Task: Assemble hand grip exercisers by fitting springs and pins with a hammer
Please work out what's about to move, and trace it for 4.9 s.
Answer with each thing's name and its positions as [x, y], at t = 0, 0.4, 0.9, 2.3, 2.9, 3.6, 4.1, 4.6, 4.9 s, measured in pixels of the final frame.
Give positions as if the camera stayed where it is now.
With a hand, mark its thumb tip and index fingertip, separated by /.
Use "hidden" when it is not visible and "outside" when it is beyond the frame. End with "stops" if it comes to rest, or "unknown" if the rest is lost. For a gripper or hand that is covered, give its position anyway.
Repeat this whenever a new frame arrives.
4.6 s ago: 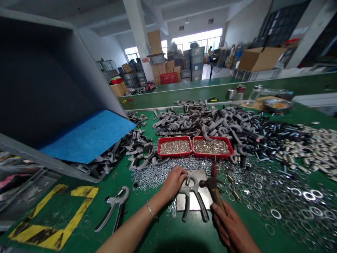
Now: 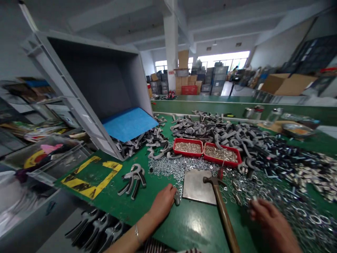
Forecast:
gray and black gripper handle half: [177, 199] [171, 193] [182, 213] [190, 192] [192, 190] [190, 197] [150, 194] [187, 188] [193, 190]
steel coil spring: hidden [216, 222] [197, 217] [203, 191] [207, 186] [196, 185] [150, 179] [183, 177] [187, 178]
left hand: [171, 198]/[176, 197] [168, 195]/[174, 190] [190, 219]/[192, 213] [194, 195]/[193, 187] [199, 191]/[195, 186] [192, 197]/[198, 196] [154, 180]/[156, 186] [189, 178]/[188, 180] [194, 180]/[192, 180]

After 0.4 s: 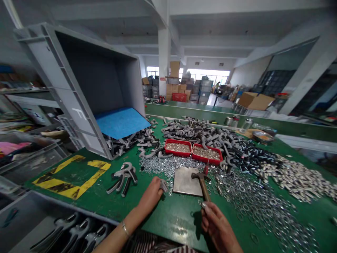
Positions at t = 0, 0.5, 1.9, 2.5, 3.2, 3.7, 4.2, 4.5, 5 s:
gray and black gripper handle half: [164, 187] [174, 201] [181, 185] [184, 182] [183, 185] [145, 187] [179, 179] [184, 181] [190, 180]
steel coil spring: [204, 206] [188, 202] [193, 182] [196, 177] [187, 176] [144, 173] [176, 170] [180, 171] [185, 170]
left hand: [161, 189]/[166, 184] [182, 205]/[184, 200] [185, 187]/[183, 180] [189, 182]/[186, 178] [185, 184]/[189, 185] [149, 173]/[150, 180] [181, 170]/[180, 172] [186, 172]/[184, 172] [192, 171]/[191, 173]
right hand: [207, 207]/[203, 206] [188, 200]/[186, 205] [191, 181]/[192, 181] [195, 177]/[196, 176] [186, 175]/[185, 179] [160, 173]/[160, 174] [185, 173]/[181, 176] [189, 176]/[187, 180] [197, 186]/[192, 175]

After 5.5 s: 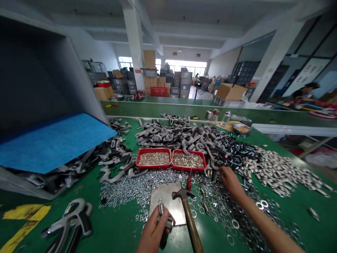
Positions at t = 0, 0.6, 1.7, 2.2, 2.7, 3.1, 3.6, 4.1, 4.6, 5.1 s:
gray and black gripper handle half: [167, 226] [169, 233] [159, 233] [161, 227] [161, 234] [160, 235] [160, 241] [159, 239] [158, 234] [159, 232]
steel coil spring: [161, 208] [164, 213] [151, 212] [153, 211] [155, 215] [154, 217] [156, 223] [155, 221] stops
adjustment screw with black knob: hidden hidden [169, 221] [170, 221] [171, 231] [169, 234] [166, 239] [163, 246] [163, 233] [166, 233]
left hand: [168, 208]/[170, 217] [171, 213]/[174, 222] [156, 213]/[162, 215] [159, 211]/[163, 218] [160, 214]/[164, 223] [161, 217]/[163, 225] [162, 223]/[162, 230] [160, 221]/[159, 229] [158, 220]/[159, 226] [157, 221]/[161, 216]
right hand: [223, 171]/[220, 170] [230, 175]/[228, 174] [172, 219]/[172, 212] [170, 226]/[169, 221] [172, 240]/[167, 225] [165, 234]/outside [162, 241]/outside [165, 231]/outside [161, 237]/[160, 252] [159, 238]/[163, 247]

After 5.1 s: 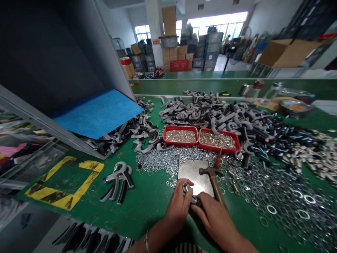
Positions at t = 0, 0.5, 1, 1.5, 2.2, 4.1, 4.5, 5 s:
wooden-handled claw hammer: [217, 193] [217, 193] [217, 193] [217, 193] [217, 193] [229, 197] stops
gray and black gripper handle half: [191, 200] [190, 200] [192, 206] [192, 203] [193, 205] [193, 176] stops
steel coil spring: [185, 188] [184, 188] [187, 194] [187, 192] [187, 193] [202, 174] stops
adjustment screw with black knob: [198, 202] [195, 204] [195, 211] [198, 204] hidden hidden hidden hidden
left hand: [189, 190]/[192, 187] [189, 190]/[191, 189] [191, 194]/[194, 197] [191, 193]/[192, 197] [192, 193]/[194, 195] [216, 141]/[214, 139] [212, 139]/[211, 138] [194, 165]/[192, 169]
right hand: [193, 204]/[195, 211] [193, 202]/[193, 206] [195, 202]/[193, 232] [190, 209]/[193, 212] [196, 205]/[194, 218] [233, 196]/[227, 191] stops

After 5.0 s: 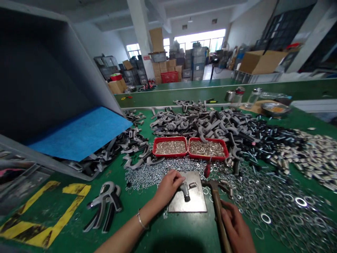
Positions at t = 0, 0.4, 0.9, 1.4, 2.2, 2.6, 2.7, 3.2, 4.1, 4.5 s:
wooden-handled claw hammer: [219, 213] [220, 216] [221, 213] [211, 197] [204, 198] [206, 197] [212, 195] [225, 228] stops
gray and black gripper handle half: [184, 189] [185, 190] [186, 192] [184, 193] [185, 193] [186, 192] [186, 189] [183, 197] [178, 212] [182, 218]
steel coil spring: [193, 185] [193, 185] [193, 184] [189, 184] [190, 183] [191, 183] [191, 183] [191, 191] [189, 210] [193, 211]
left hand: [183, 178]/[181, 182] [184, 179]/[182, 183] [190, 188]/[186, 180] [190, 209]/[182, 177] [188, 200]/[174, 174] [189, 201]/[176, 174] [192, 202]/[178, 174] [187, 209]/[181, 186] [176, 212]/[180, 201] [180, 220]/[184, 208]
right hand: [222, 209]/[220, 203] [222, 208]/[219, 204] [219, 207]/[218, 214] [209, 201]/[207, 197] [205, 199]/[206, 202] [204, 198]/[204, 202] [210, 196]/[207, 202] [193, 187]/[190, 184] [188, 202]/[184, 205] [193, 207]/[191, 210]

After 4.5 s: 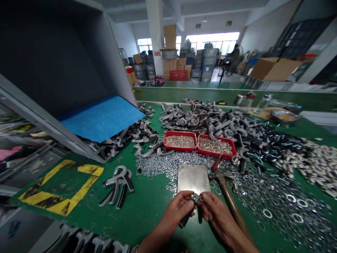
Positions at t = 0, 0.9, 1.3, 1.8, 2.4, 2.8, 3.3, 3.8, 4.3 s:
gray and black gripper handle half: [191, 203] [190, 216] [191, 216] [195, 221] [195, 227] outside [197, 226] [194, 228] [192, 233]
steel coil spring: [201, 199] [204, 208] [209, 214] [204, 220] [204, 222] [204, 224] [204, 226] [206, 214] [202, 218]
left hand: [192, 202]/[194, 195] [190, 214]/[192, 206] [192, 215]/[193, 205] [199, 234]/[198, 212] [200, 244]/[199, 222] outside/[213, 243] [200, 245]/[201, 224] [197, 241]/[198, 225] [196, 246]/[196, 226]
right hand: [204, 194]/[201, 197] [206, 208]/[203, 205] [209, 214]/[206, 212] [205, 215]/[207, 222] [202, 211]/[204, 218] [208, 201]/[212, 209] [205, 215]/[209, 224] [199, 212]/[203, 213] [198, 217]/[196, 219]

